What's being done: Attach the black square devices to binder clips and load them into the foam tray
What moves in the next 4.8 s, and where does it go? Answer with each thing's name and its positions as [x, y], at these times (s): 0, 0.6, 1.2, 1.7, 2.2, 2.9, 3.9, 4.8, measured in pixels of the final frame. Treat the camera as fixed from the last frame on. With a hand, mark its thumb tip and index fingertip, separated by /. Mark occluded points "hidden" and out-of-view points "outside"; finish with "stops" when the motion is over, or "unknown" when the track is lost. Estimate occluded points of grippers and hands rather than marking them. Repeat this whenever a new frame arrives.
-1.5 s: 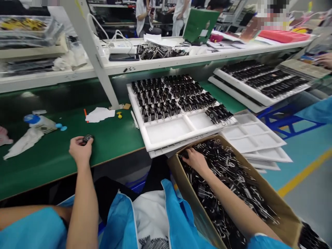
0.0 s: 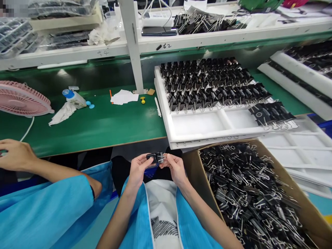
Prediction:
black square device: [151, 158] [149, 159] [143, 160] [146, 161] [164, 169] [157, 166] [157, 166] [262, 113]
black binder clip: [159, 158] [157, 159] [144, 168] [146, 168] [159, 171] [151, 170] [149, 167] [255, 107]
black binder clip: hidden hidden hidden [216, 155] [172, 168] [163, 161] [164, 165] [221, 137]
left hand: [153, 158]/[152, 154] [153, 159]/[151, 154] [144, 160]/[142, 155] [149, 161]/[148, 158] [171, 172]/[171, 168] [161, 168]/[160, 163] [160, 168]/[161, 161] [144, 166]/[144, 168]
right hand: [167, 154]/[161, 159] [167, 162]/[164, 165] [205, 150]/[211, 152] [217, 152]/[215, 153] [172, 157]/[170, 160] [164, 161]/[164, 162] [170, 161]/[166, 164] [261, 114]/[263, 113]

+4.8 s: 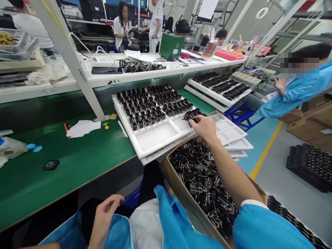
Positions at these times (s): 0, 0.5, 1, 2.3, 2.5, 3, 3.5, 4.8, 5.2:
black square device: [51, 165] [51, 165] [52, 165] [115, 196] [115, 196] [107, 196] [110, 193] [113, 187] [123, 183]
black binder clip: [177, 143] [191, 125] stops
black binder clip: hidden hidden hidden [123, 188] [123, 189] [118, 192] [119, 190] [113, 198] [119, 190]
black binder clip: hidden hidden hidden hidden hidden hidden hidden [202, 143] [156, 179]
left hand: [120, 198]/[122, 200] [82, 171]/[75, 168] [79, 152]/[75, 155] [124, 195]/[122, 190] [123, 197]/[123, 192] [111, 193]/[114, 189] [115, 188]/[115, 187] [118, 187]/[115, 184] [125, 182]/[124, 178]
right hand: [191, 120]/[193, 119] [196, 139]/[195, 144] [180, 154]/[182, 153] [126, 181]/[127, 184] [125, 189]/[128, 189] [129, 181]/[128, 190] [125, 184]/[125, 190] [199, 142]/[200, 148] [162, 179]/[162, 188]

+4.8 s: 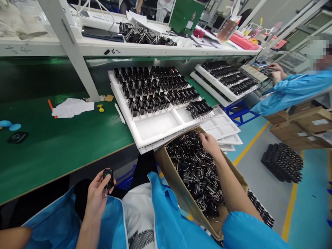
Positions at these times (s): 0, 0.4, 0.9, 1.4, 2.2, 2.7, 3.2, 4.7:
black square device: [108, 175] [120, 171] [122, 178] [127, 180] [140, 187] [200, 115] [188, 112] [188, 112]
black square device: [18, 138] [18, 138] [18, 138] [18, 138] [18, 138] [19, 140] [21, 143] [119, 205]
black binder clip: [107, 185] [114, 178] [114, 182] [117, 183] [132, 187] [196, 111] [185, 109] [185, 109]
black binder clip: [201, 136] [154, 170] [137, 174] [137, 175] [148, 186] [174, 145] [191, 117] [191, 117]
left hand: [113, 175]/[110, 171] [121, 170]/[119, 166] [123, 178]/[124, 171] [128, 181]/[129, 171] [111, 172]/[110, 161] unknown
right hand: [199, 135]/[199, 141] [161, 171]/[159, 179] [141, 167]/[138, 173] [145, 171]/[135, 164] [143, 186]/[139, 182] [197, 115]/[198, 113] [204, 116]/[208, 112] [152, 203]/[149, 201]

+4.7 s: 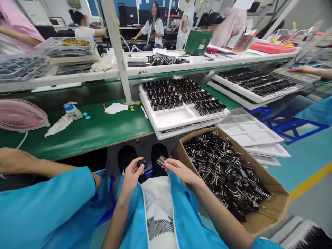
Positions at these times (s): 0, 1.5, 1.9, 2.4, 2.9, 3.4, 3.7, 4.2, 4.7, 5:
black square device: [142, 164] [142, 155] [143, 148] [157, 150] [139, 150] [135, 151] [138, 157] [138, 157] [140, 157] [148, 146]
black binder clip: [161, 161] [145, 164] [141, 157] [154, 157] [137, 155] [130, 155] [133, 159] [134, 159] [135, 158] [144, 146]
black binder clip: hidden hidden [196, 150] [197, 149] [145, 151] [147, 154] [146, 159] [146, 159] [147, 158] [155, 147]
left hand: [145, 164]/[143, 159] [145, 152]/[143, 148] [145, 145]/[144, 144] [159, 147]/[159, 148] [142, 146]/[144, 147] [136, 148]/[137, 145] [139, 153]/[141, 151] [140, 154]/[142, 152] [141, 154]/[143, 151] [111, 127]/[108, 125]
right hand: [165, 163]/[163, 167] [188, 148]/[187, 147] [195, 149]/[196, 150] [192, 134]/[190, 141] [144, 147]/[146, 147] [147, 145]/[149, 153] [146, 149]/[149, 156] [145, 150]/[149, 157] [143, 151]/[143, 153] [147, 138]/[147, 140]

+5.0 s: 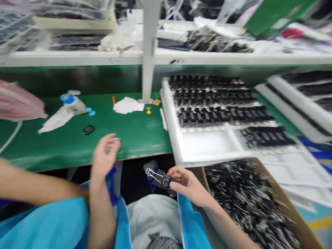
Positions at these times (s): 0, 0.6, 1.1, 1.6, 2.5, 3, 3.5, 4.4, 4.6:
black square device: [165, 182] [255, 142] [245, 136] [247, 136] [242, 135] stops
black square device: [89, 129] [94, 128] [98, 127] [149, 162] [158, 176] [162, 179] [155, 176] stops
black binder clip: [158, 177] [248, 133] [241, 130] stops
black binder clip: [174, 184] [263, 149] [254, 144] [251, 142] [245, 142] stops
black binder clip: hidden hidden hidden hidden [225, 183] [184, 183] [166, 180] [161, 182] [158, 185]
right hand: [169, 183]/[167, 177] [261, 144]/[262, 141] [258, 144]/[259, 137] [252, 138]/[252, 135] [225, 183]/[234, 187] [198, 192]/[189, 186] [175, 179]/[167, 180] [189, 185]/[186, 183] [221, 188]/[221, 187]

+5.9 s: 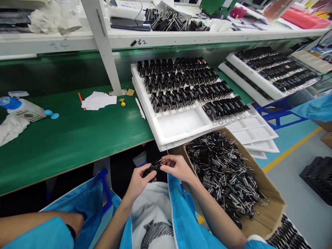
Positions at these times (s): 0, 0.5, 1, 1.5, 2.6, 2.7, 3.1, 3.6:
black square device: [154, 169] [151, 167] [150, 170] [155, 181] [199, 115] stops
black binder clip: [147, 173] [144, 171] [142, 173] [147, 180] [196, 110] stops
black binder clip: [160, 165] [159, 162] [157, 166] [163, 181] [201, 120] stops
black binder clip: hidden hidden hidden hidden hidden hidden [195, 153] [174, 171]
left hand: [157, 171]/[158, 167] [152, 168]/[151, 161] [153, 171]/[153, 163] [158, 183]/[159, 170] [133, 163]/[137, 160] [137, 164]/[138, 167] [138, 163]/[139, 173] [157, 175]/[156, 175]
right hand: [159, 166]/[160, 162] [167, 155]/[161, 162] [161, 158]/[159, 166] [162, 180]/[157, 176] [248, 129]/[238, 134] [232, 140]/[226, 143] [196, 154]/[197, 155] [173, 165]/[179, 170]

